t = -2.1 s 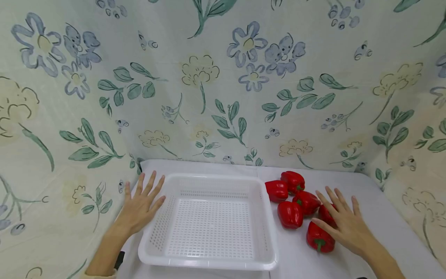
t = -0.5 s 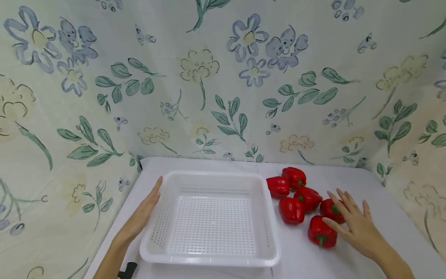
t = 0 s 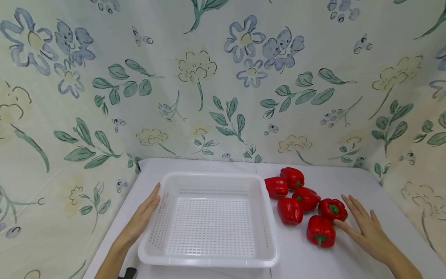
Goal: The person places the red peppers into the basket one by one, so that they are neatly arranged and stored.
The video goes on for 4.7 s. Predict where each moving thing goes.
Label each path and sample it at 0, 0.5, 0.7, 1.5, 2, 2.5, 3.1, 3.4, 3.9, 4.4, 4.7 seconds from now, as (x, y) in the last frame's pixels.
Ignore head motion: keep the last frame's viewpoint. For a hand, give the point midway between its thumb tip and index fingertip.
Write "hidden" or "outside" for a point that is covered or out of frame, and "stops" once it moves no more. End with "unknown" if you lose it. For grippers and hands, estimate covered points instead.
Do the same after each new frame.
red bell pepper: (332, 211) (332, 211) (332, 211) (332, 211) (334, 210) (319, 191) (261, 179) (228, 187) (216, 185) (192, 193) (186, 198)
right hand: (343, 207) (342, 206) (339, 207) (336, 206) (337, 206) (323, 188) (264, 175) (230, 185) (217, 184) (192, 191) (185, 196)

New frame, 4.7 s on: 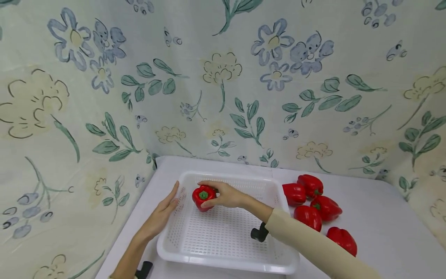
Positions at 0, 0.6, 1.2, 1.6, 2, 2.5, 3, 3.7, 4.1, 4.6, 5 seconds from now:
red bell pepper: (342, 242) (342, 242) (342, 242) (342, 242) (342, 242) (342, 242) (342, 242) (351, 240) (353, 236) stops
right hand: (203, 196) (198, 197) (210, 187) (251, 178) (309, 181) (342, 206) (348, 235) (346, 238) (350, 232) (352, 240) (347, 238)

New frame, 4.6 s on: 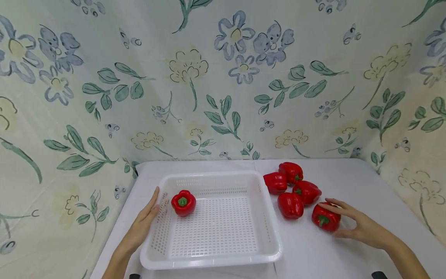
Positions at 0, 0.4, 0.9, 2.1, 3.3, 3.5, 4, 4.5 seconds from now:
red bell pepper: (326, 217) (325, 216) (324, 215) (279, 181) (209, 191) (207, 195) (204, 201) (205, 201)
right hand: (329, 220) (326, 218) (325, 216) (288, 178) (212, 184) (209, 188) (205, 195) (206, 195)

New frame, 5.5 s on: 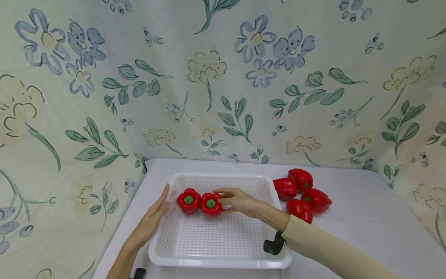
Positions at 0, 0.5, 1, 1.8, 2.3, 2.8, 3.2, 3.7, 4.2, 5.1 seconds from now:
red bell pepper: (316, 201) (316, 201) (316, 201) (316, 201) (318, 200) (319, 201) (320, 203) (322, 199) (318, 184) (255, 183)
right hand: (218, 197) (221, 193) (257, 177) (319, 192) (319, 197) (318, 199) (319, 201) (323, 196) (323, 182) (263, 181)

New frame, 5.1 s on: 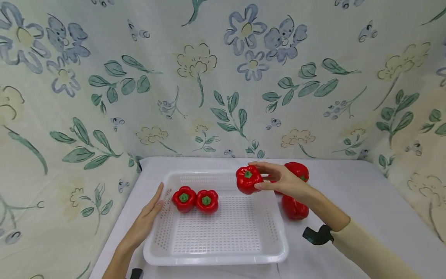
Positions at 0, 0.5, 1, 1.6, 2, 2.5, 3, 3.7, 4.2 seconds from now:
red bell pepper: (249, 180) (234, 191) (233, 196) stops
right hand: (257, 177) (240, 187) (238, 192) (238, 194) (238, 195) (238, 193) (236, 192) (237, 194) (247, 184)

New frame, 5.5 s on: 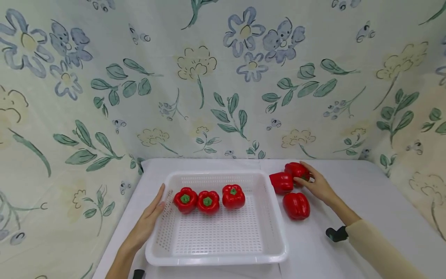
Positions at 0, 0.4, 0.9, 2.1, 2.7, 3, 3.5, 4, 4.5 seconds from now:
red bell pepper: (297, 173) (297, 173) (298, 168) (247, 168) (205, 194) (191, 207) (184, 221) (183, 231) (181, 235)
right hand: (302, 170) (303, 171) (306, 165) (256, 165) (209, 190) (195, 202) (184, 218) (181, 229) (179, 236)

